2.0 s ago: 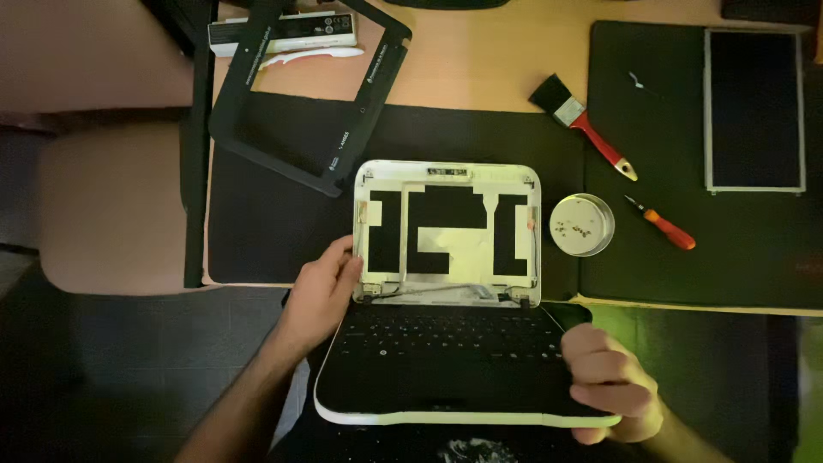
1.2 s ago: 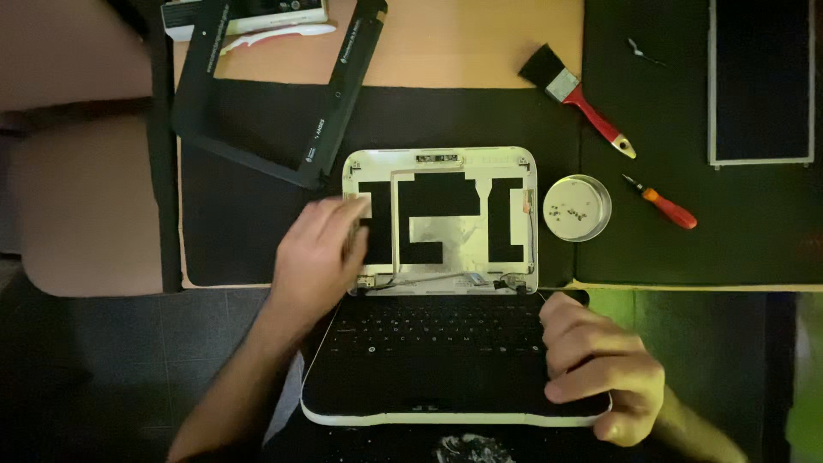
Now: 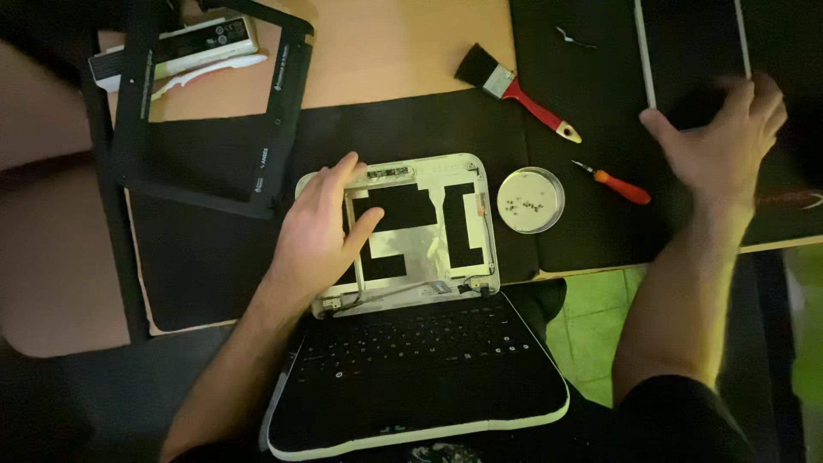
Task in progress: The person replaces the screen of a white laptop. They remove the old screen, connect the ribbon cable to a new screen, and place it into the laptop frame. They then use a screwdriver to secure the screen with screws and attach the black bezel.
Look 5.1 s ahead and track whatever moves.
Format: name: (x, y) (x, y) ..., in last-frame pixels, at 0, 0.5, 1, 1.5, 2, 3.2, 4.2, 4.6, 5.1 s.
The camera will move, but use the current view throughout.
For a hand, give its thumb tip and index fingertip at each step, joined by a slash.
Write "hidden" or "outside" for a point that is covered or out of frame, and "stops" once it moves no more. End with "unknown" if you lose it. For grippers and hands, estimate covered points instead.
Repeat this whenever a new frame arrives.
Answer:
white laptop: (409, 306) (411, 306) (413, 306) (411, 311) (411, 311) (418, 300) (411, 257) (411, 250) (411, 250)
LCD screen panel: (694, 45) (689, 57) (699, 64) (417, 139) (332, 184) (410, 315) (334, 327) (324, 339) (348, 301)
left hand: (379, 212)/(353, 157) (382, 216)/(357, 161) (378, 214)/(362, 167) (409, 213)/(396, 164) (300, 225)/(306, 273) (307, 302)/(295, 250) (275, 281)/(297, 260) (302, 286)/(297, 270) (311, 293)/(300, 264)
right hand: (647, 118)/(721, 85) (644, 127)/(733, 35) (659, 139)/(755, 39) (468, 223)/(486, 121) (461, 198)/(534, 82) (536, 304)/(534, 295) (509, 330)/(496, 333) (487, 357)/(471, 351) (534, 309)/(472, 325)

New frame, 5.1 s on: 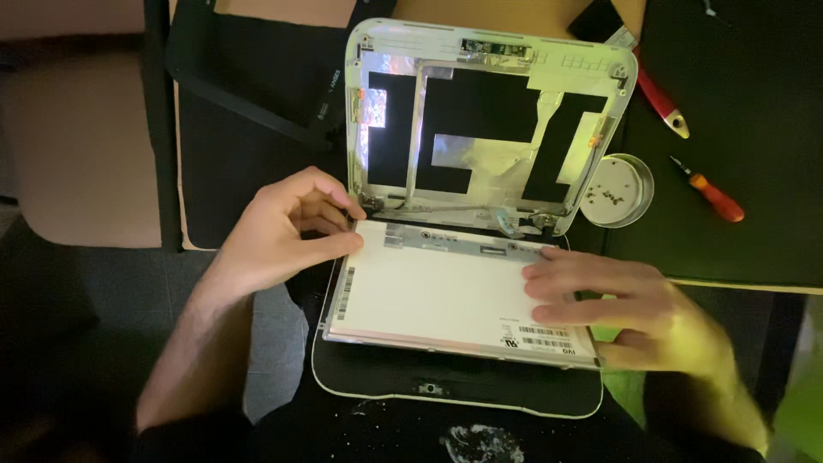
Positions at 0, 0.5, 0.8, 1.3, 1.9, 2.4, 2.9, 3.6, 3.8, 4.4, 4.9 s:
LCD screen panel: (460, 291) (459, 286) (456, 284) (459, 276) (461, 275) (459, 272) (458, 267) stops
left hand: (358, 246)/(353, 212) (359, 235)/(357, 211) (359, 251)/(354, 228) (409, 313)/(414, 264) (424, 361)/(455, 292) (425, 353)/(453, 294) (435, 346)/(450, 293) (436, 342)/(466, 287) stops
right hand: (599, 314)/(534, 319) (575, 382)/(533, 316) (575, 379)/(532, 319) (511, 250)/(507, 214) (496, 243)/(498, 240) (500, 237)/(502, 242) (496, 234)/(494, 238) (495, 228)/(465, 199) (497, 232)/(462, 205) (494, 226)/(465, 204) (493, 222)/(469, 213)

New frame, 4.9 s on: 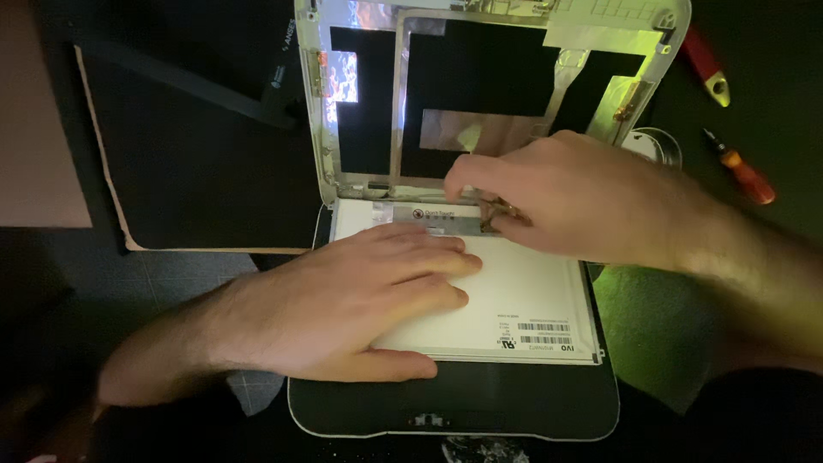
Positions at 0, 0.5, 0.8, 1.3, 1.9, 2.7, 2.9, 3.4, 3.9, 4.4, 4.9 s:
left hand: (432, 372)/(463, 308) (430, 372)/(465, 305) (429, 372)/(466, 305) (431, 369)/(465, 305) (431, 369)/(464, 305) (443, 368)/(456, 308) (452, 370)/(474, 304) (451, 372)/(480, 309) (444, 381)/(473, 312) (322, 287)/(359, 271) (316, 266)/(338, 251)
right hand: (495, 216)/(468, 205) (497, 217)/(472, 206) (494, 222)/(475, 209) (497, 222)/(480, 212) (500, 218)/(489, 212) (498, 215)/(488, 221) (499, 217)/(485, 215) (493, 219)/(488, 223) (517, 229)/(491, 217) (552, 265)/(500, 240) (587, 267)/(563, 257)

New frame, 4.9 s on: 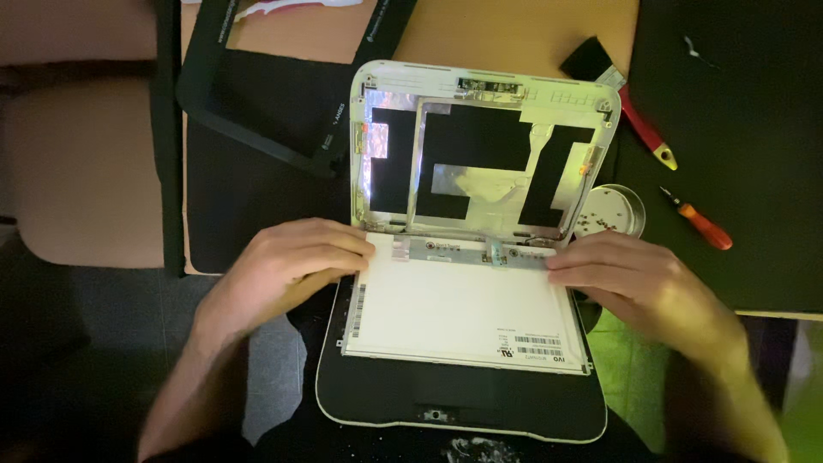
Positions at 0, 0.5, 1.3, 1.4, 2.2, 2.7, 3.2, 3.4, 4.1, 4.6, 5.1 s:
white laptop: (465, 237) (465, 237) (465, 237) (465, 237) (460, 250) (462, 255) (456, 285) (457, 287) (460, 293) stops
LCD screen panel: (464, 301) (486, 218) (480, 170) (479, 171) (478, 169) (471, 169) (455, 205) (459, 208) (459, 218) stops
left hand: (349, 282)/(367, 269) (346, 225)/(346, 225) (361, 195)/(363, 169) (363, 194)/(365, 167) (367, 219)/(361, 178) (362, 225)/(360, 179) (350, 253)/(358, 218) (352, 252)/(355, 227) (361, 261)/(358, 227) (378, 265)/(386, 192) (376, 270)/(384, 174)
right hand: (569, 292)/(548, 281) (586, 257)/(604, 251) (556, 254)/(597, 170) (556, 250)/(598, 171) (552, 238)/(563, 211) (555, 236)/(575, 195) (546, 269)/(554, 231) (549, 274)/(548, 233) (553, 278)/(546, 240) (531, 270)/(531, 208) (533, 280)/(529, 204)

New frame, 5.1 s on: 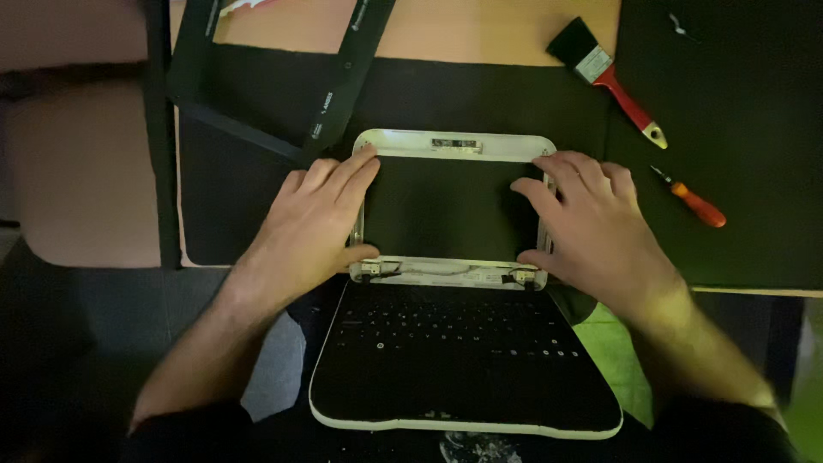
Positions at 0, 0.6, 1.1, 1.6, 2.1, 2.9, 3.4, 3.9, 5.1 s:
red-orange screwdriver: (692, 199) (692, 199) (692, 199) (692, 199) (692, 199) (692, 199) (692, 199) (692, 199) (721, 197)
round metal tin of screws: (601, 198) (601, 198) (601, 198) (601, 198) (601, 198) (601, 198) (601, 198) (604, 193) (607, 178)
left hand: (372, 258)/(376, 161) (358, 250)/(315, 139) (351, 244)/(317, 148) (352, 245)/(335, 156) (437, 274)/(447, 179) (442, 265)/(469, 176) (465, 262)/(475, 176) (523, 265)/(552, 174) (525, 256)/(545, 185)
right hand: (528, 265)/(522, 188) (442, 267)/(412, 187) (393, 265)/(357, 188) (392, 262)/(365, 186) (523, 271)/(501, 195) (537, 270)/(510, 188) (619, 225)/(660, 182) (586, 229)/(622, 165) (710, 187)/(715, 192)

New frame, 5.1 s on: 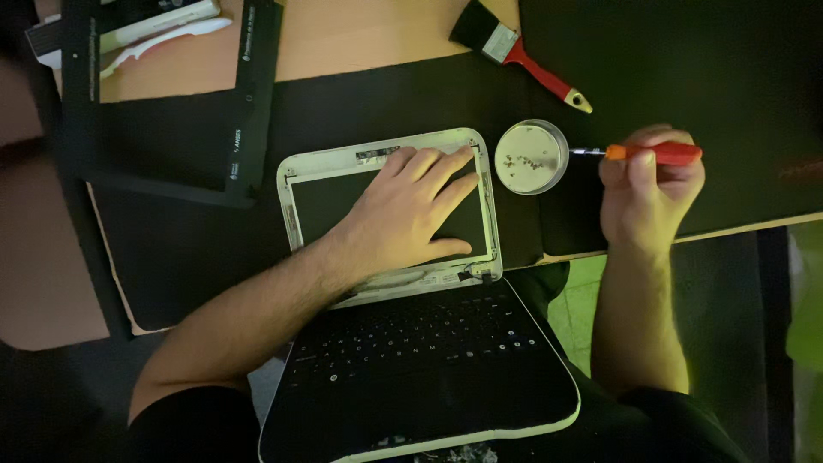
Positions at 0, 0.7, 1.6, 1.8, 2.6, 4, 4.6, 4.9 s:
red-orange screwdriver: (646, 153) (618, 156) (577, 156) (581, 156) (601, 149) (596, 151) (593, 154) (608, 152)
left hand: (470, 251)/(472, 176) (496, 233)/(503, 177) (498, 224)/(502, 174) (496, 224)/(503, 173) (521, 161)/(518, 149) (519, 168)/(518, 160) (518, 171)/(519, 157) (518, 209)/(528, 116)
right hand: (635, 145)/(639, 148) (601, 145)/(606, 148) (543, 152)/(578, 141) (546, 152)/(583, 140) (589, 142)/(621, 126) (585, 143)/(617, 132) (576, 146)/(613, 137) (596, 141)/(633, 133)

